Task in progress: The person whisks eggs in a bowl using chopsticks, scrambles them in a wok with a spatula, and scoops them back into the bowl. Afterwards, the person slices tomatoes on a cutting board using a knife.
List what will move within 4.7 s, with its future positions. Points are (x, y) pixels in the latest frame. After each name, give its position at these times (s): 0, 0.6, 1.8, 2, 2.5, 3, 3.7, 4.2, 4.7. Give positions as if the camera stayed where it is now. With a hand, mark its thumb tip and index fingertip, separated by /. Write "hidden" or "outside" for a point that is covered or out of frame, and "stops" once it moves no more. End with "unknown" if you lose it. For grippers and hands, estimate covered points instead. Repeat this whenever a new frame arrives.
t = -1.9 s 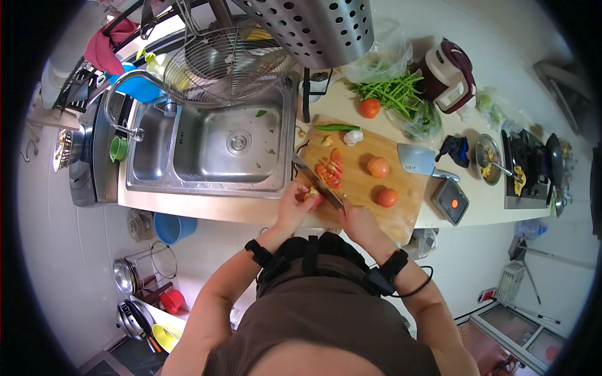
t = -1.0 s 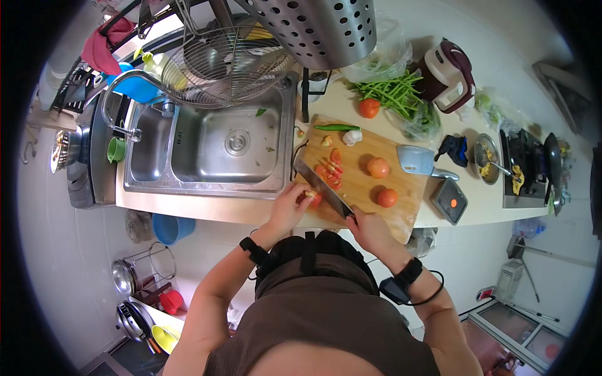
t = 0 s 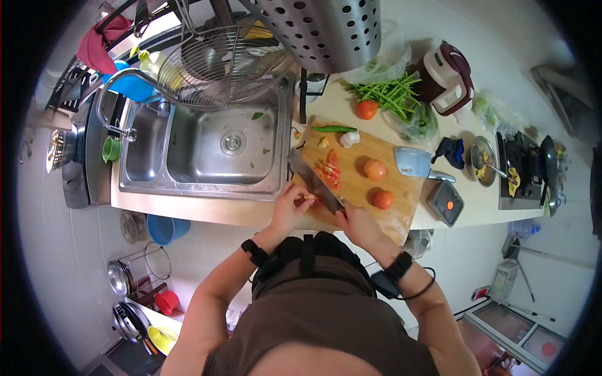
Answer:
dark-handled cleaver: (317, 183) (321, 192) (331, 182) (375, 172) (414, 191) (341, 189) (341, 193) (334, 189) (345, 189)
cut tomato piece: (310, 199) (310, 196) (273, 166) hidden hidden hidden hidden hidden hidden
red tomato: (383, 199) (383, 199) (383, 199) (380, 197) (372, 192) (297, 198) (323, 193) (313, 196) (314, 189)
left hand: (312, 200)/(306, 196) (314, 201)/(304, 196) (274, 168)/(268, 161) (311, 161)/(310, 145) (375, 204)/(378, 186) (304, 199)/(301, 187) (325, 191)/(315, 184) (314, 197)/(313, 186) (312, 203)/(315, 181)
right hand: (338, 213)/(343, 209) (343, 217)/(348, 215) (352, 214)/(355, 206) (382, 215)/(386, 208) (413, 231)/(417, 225) (359, 218)/(362, 211) (361, 227)/(365, 224) (352, 217)/(357, 212) (361, 220)/(366, 217)

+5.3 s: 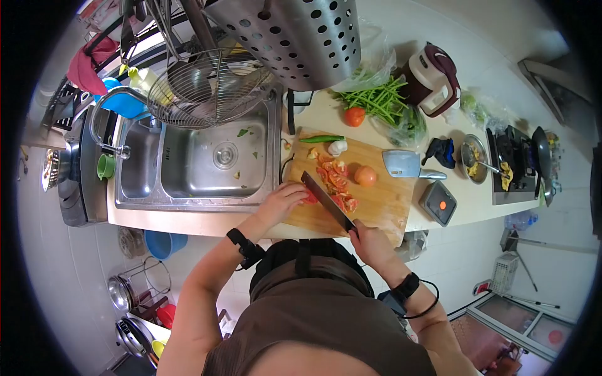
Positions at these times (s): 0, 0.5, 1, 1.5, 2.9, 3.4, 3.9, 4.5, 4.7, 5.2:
dark-handled cleaver: (327, 201) (320, 197) (315, 197) (315, 194) (331, 193) (342, 207) (333, 196) (310, 189) (314, 187) (318, 197)
red tomato: (307, 196) (305, 199) (306, 204) (308, 210) hidden hidden hidden hidden hidden hidden
pale orange tomato: (365, 176) (365, 176) (365, 176) (365, 176) (365, 176) (367, 173) (308, 198) (309, 201) (300, 200) (299, 197)
left hand: (301, 202)/(307, 194) (302, 205)/(306, 198) (307, 210)/(308, 200) (300, 213)/(307, 208) (264, 177)/(263, 165) (366, 182)/(378, 166) (310, 196)/(299, 191) (313, 202)/(300, 197) (297, 197)/(296, 191) (299, 207)/(294, 188)
right hand: (351, 232)/(356, 228) (339, 227)/(345, 218) (334, 225)/(339, 221) (336, 222)/(343, 217) (351, 218)/(355, 215) (357, 226)/(360, 219) (355, 227)/(358, 220) (331, 219)/(337, 217) (335, 214)/(340, 211) (342, 226)/(346, 219)

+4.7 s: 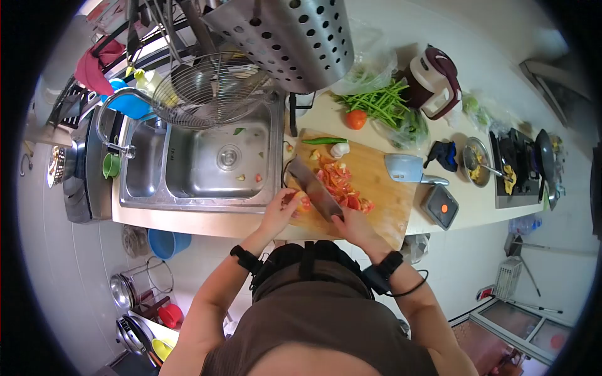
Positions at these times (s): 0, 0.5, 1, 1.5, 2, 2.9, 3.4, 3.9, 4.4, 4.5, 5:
dark-handled cleaver: (315, 189) (319, 198) (309, 189) (312, 200) (305, 196) (319, 202) (341, 221) (338, 221) (339, 220) (340, 219) (328, 206)
yellowish tomato chunk: hidden hidden hidden hidden hidden hidden hidden (324, 198) (326, 198) (331, 192) (300, 205)
left hand: (298, 198)/(297, 192) (300, 208)/(295, 189) (300, 208)/(296, 195) (301, 213)/(297, 200) (293, 218)/(299, 211) (285, 183)/(281, 183) (344, 199)/(348, 189) (322, 210)/(331, 199) (319, 207)/(328, 201) (325, 199)/(335, 194) (298, 206)/(294, 202)
right hand: (335, 215)/(340, 212) (342, 227)/(346, 220) (332, 216)/(337, 211) (332, 226)/(336, 222) (331, 224)/(335, 218) (339, 229)/(344, 226) (357, 238)/(362, 232) (366, 238)/(365, 230) (367, 240)/(371, 236) (367, 239)/(371, 235) (354, 234)/(356, 227)

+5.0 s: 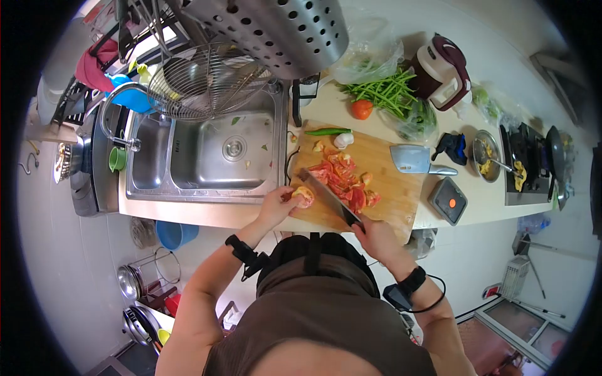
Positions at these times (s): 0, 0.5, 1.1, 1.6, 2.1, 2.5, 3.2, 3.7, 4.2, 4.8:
dark-handled cleaver: (330, 198) (306, 189) (304, 189) (316, 198) (309, 196) (322, 197) (340, 210) (342, 205) (334, 201) (315, 199)
small tomato end piece: (366, 178) (366, 178) (366, 178) (366, 178) (366, 178) (366, 178) (366, 177) (330, 172) (293, 200) (303, 202)
left hand: (301, 198)/(296, 194) (304, 198)/(295, 197) (306, 204)/(297, 200) (304, 204)/(302, 199) (305, 207)/(300, 203) (303, 170)/(296, 166) (368, 183)/(372, 176) (332, 175)/(331, 170) (298, 203)/(294, 196) (301, 206)/(301, 200)
right hand: (356, 227)/(359, 220) (331, 212)/(336, 209) (327, 212)/(333, 207) (341, 222)/(346, 214) (334, 222)/(340, 218) (342, 221)/(345, 213) (355, 226)/(357, 221) (362, 228)/(363, 222) (358, 227)/(359, 218) (345, 226)/(347, 221)

